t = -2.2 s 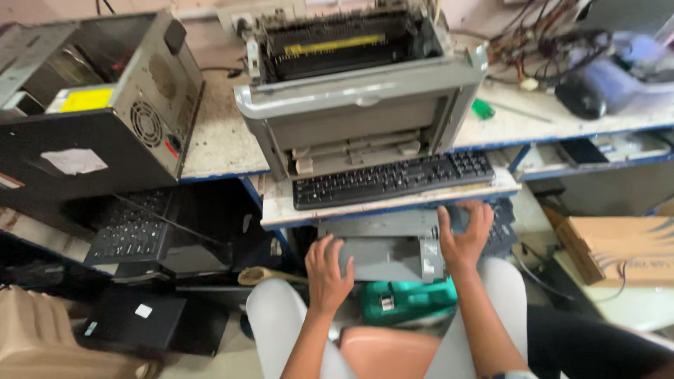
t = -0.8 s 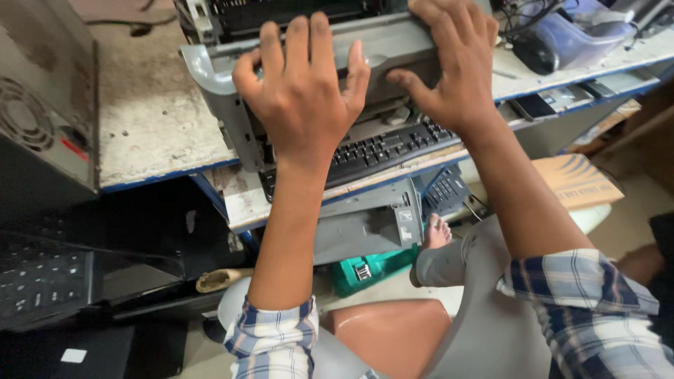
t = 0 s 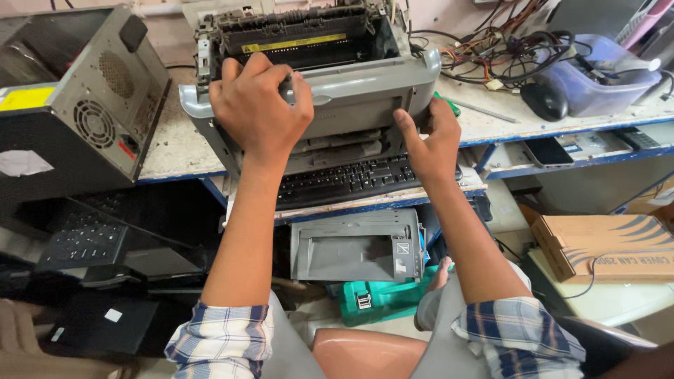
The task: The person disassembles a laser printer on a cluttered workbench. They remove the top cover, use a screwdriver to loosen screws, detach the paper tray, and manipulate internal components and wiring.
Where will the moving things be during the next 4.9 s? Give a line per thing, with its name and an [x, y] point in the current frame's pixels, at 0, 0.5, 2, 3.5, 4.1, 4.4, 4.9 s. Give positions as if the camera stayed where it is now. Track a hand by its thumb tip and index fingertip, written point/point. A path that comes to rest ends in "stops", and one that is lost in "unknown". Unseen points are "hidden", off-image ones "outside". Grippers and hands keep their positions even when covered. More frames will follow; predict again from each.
grey laser printer: [316, 89] [322, 80] [313, 80] [300, 86] [287, 78] [293, 82] [293, 85]
left hand: [295, 74]/[288, 74] [262, 41]/[260, 20] [228, 124]/[222, 88] [301, 68]/[274, 37] [292, 21]/[282, 38] [299, 19]/[285, 44] [300, 21]/[290, 42]
right hand: [397, 112]/[417, 110] [369, 162]/[382, 133] [303, 198]/[317, 162] [436, 122]/[458, 106] [425, 79]/[430, 75] [400, 67]/[399, 56] [393, 58]/[390, 44]

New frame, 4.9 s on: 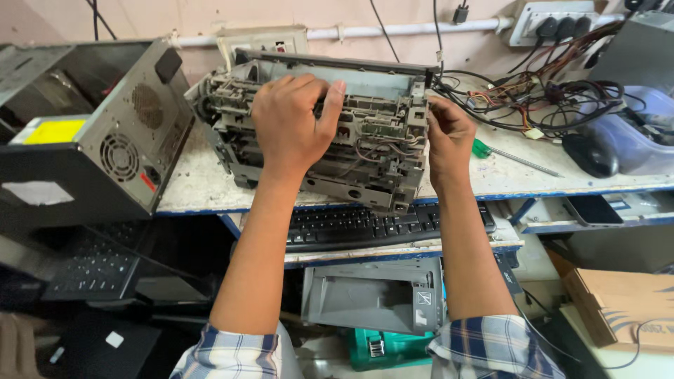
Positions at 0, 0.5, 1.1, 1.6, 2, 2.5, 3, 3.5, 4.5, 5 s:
grey laser printer: [321, 132] [331, 133] [334, 132] [344, 126] [339, 125] [334, 131] [328, 136] [325, 133] [339, 125] [339, 128]
right hand: [425, 113]/[424, 100] [427, 114]/[424, 105] [424, 115]/[426, 105] [422, 112]/[424, 101] [428, 109]/[430, 106] [425, 113]/[422, 113] [437, 112]/[439, 112] [432, 105]/[427, 105] [420, 111]/[415, 101] [418, 110]/[418, 103]

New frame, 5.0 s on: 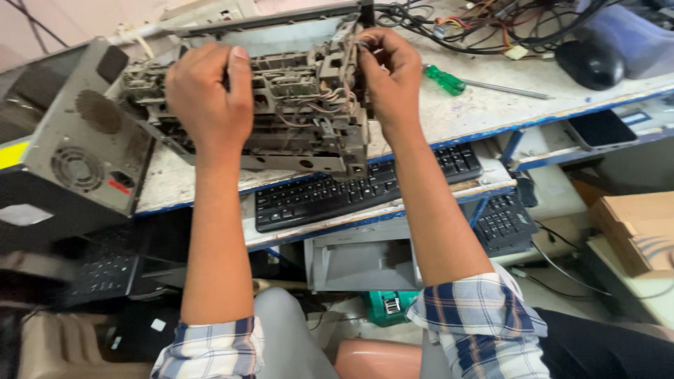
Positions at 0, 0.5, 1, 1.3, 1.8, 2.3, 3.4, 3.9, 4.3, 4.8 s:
grey laser printer: [261, 97] [260, 93] [261, 87] [265, 87] [291, 93] [289, 86] [258, 94] [262, 88] [258, 87] [253, 96]
right hand: [359, 51]/[356, 42] [360, 50]/[359, 33] [366, 48]/[365, 33] [369, 41]/[373, 26] [379, 45]/[371, 34] [373, 36]/[374, 31] [373, 54]/[376, 48] [368, 38]/[367, 28] [364, 39]/[365, 31] [367, 29]/[366, 21]

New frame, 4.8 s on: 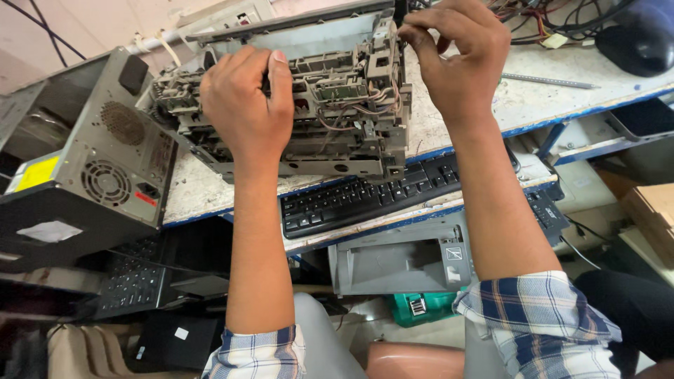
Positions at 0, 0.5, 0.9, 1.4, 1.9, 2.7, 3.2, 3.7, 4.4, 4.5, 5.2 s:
left hand: [278, 53]/[273, 70] [271, 59]/[267, 72] [269, 59]/[267, 71] [275, 58]/[275, 68] [276, 56]/[274, 70] [276, 62]/[275, 70] [275, 60]/[277, 67] [272, 59]/[273, 68] [263, 58]/[262, 78] [259, 63]/[259, 80] [259, 61]/[254, 87]
right hand: [408, 24]/[410, 16] [411, 37]/[416, 38] [417, 27]/[408, 31] [405, 43]/[408, 44] [425, 37]/[419, 32] [414, 38]/[425, 40] unknown

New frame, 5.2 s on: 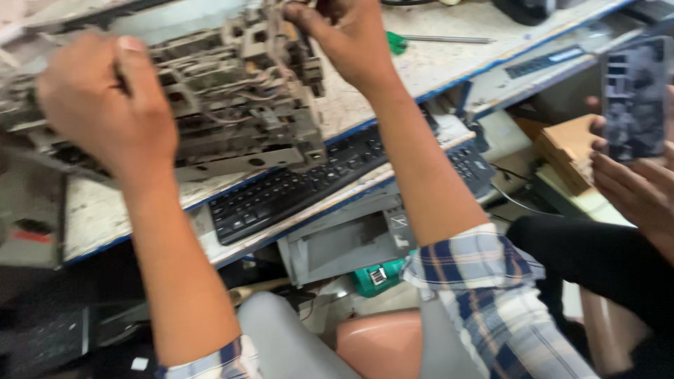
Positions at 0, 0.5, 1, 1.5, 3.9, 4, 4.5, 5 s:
left hand: [124, 55]/[130, 87] [138, 53]/[150, 68] [140, 46]/[155, 68] [143, 52]/[154, 67] [141, 50]/[152, 65] [141, 50]/[152, 64] [143, 50]/[153, 59] [144, 50]/[154, 55]
right hand: [292, 12]/[296, 8] [297, 9]/outside outside [291, 3]/[302, 4] [308, 1]/outside [308, 2]/outside [313, 37]/[327, 16] [320, 37]/[328, 26]

